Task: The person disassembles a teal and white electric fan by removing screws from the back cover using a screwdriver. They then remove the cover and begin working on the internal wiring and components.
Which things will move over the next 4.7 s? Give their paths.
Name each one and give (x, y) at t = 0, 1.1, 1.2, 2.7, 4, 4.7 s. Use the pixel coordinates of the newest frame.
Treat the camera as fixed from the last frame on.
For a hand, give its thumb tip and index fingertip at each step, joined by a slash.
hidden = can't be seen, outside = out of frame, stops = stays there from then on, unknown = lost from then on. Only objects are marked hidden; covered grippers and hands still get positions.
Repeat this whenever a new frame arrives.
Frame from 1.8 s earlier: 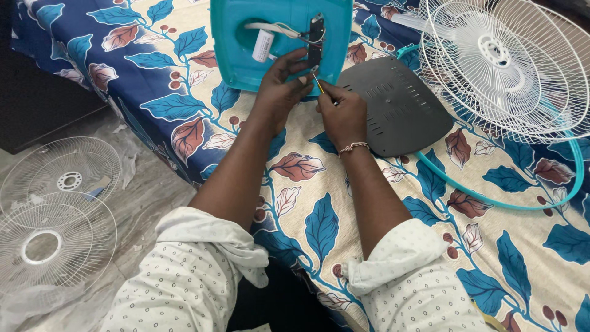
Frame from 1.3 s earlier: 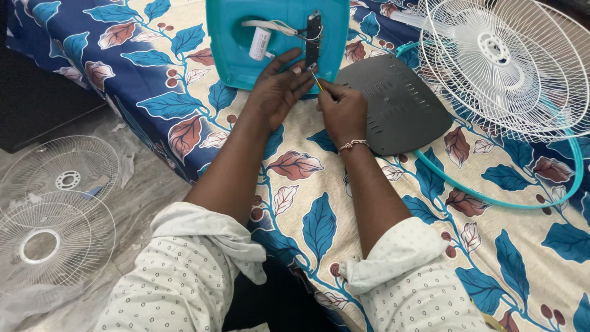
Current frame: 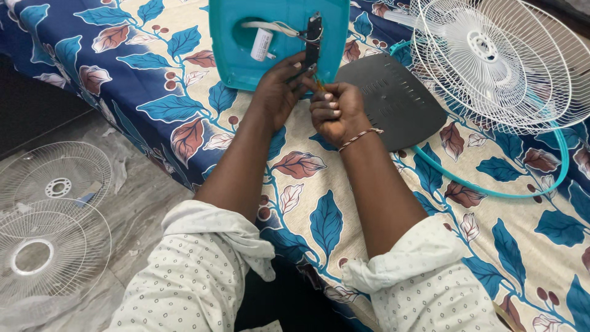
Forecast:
small yellow screwdriver: (320, 86) (322, 86) (323, 86) (319, 79) (318, 88) (325, 98)
right hand: (326, 86)/(308, 82) (327, 85)/(308, 80) (327, 84)/(309, 79) (317, 85)/(319, 89) (318, 75)/(310, 80) (314, 77)/(313, 78)

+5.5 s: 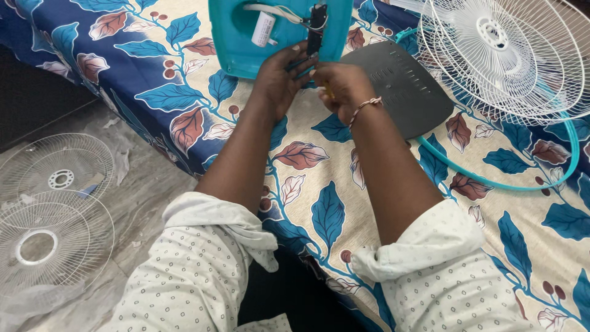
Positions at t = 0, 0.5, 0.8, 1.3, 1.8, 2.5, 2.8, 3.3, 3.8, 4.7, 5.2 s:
small yellow screwdriver: (325, 87) (324, 91) (329, 88) (327, 86) (325, 86) (329, 93) (323, 88) (328, 75) (346, 65) (350, 63) (332, 79)
left hand: (295, 48)/(308, 44) (297, 47)/(310, 45) (296, 48)/(308, 44) (297, 47)/(308, 44) (296, 47)/(307, 44) (295, 48)/(307, 45) (296, 48)/(308, 46) (294, 50)/(307, 47) (293, 49)/(304, 47) (295, 50)/(303, 47) (305, 60)/(306, 61)
right hand: (314, 73)/(312, 69) (319, 69)/(312, 72) (315, 67)/(320, 68) (318, 67)/(320, 71) (319, 68)/(320, 71) (321, 69)/(322, 68) (324, 75)/(319, 75) (324, 75)/(327, 65) (334, 65)/(352, 53) (344, 63)/(357, 51) (336, 67)/(346, 77)

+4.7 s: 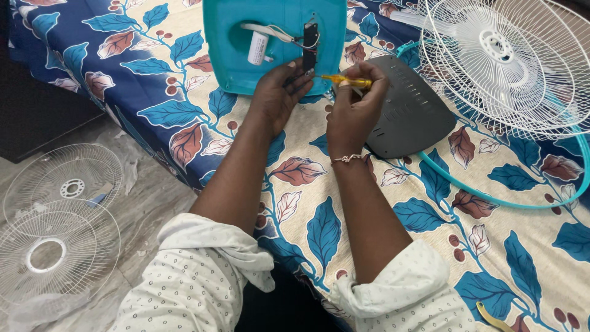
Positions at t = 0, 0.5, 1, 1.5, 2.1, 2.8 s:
small yellow screwdriver: (347, 80) (330, 94) (322, 98) (323, 89) (327, 92) (341, 88)
left hand: (293, 66)/(302, 61) (303, 75)/(304, 75) (303, 74)/(305, 74) (303, 74)/(305, 74) (303, 73)/(298, 73) (307, 73)/(299, 75)
right hand: (341, 80)/(354, 68) (333, 83)/(344, 93) (330, 88)/(322, 104) (328, 88)/(320, 97) (323, 99)/(331, 81) (333, 86)/(341, 85)

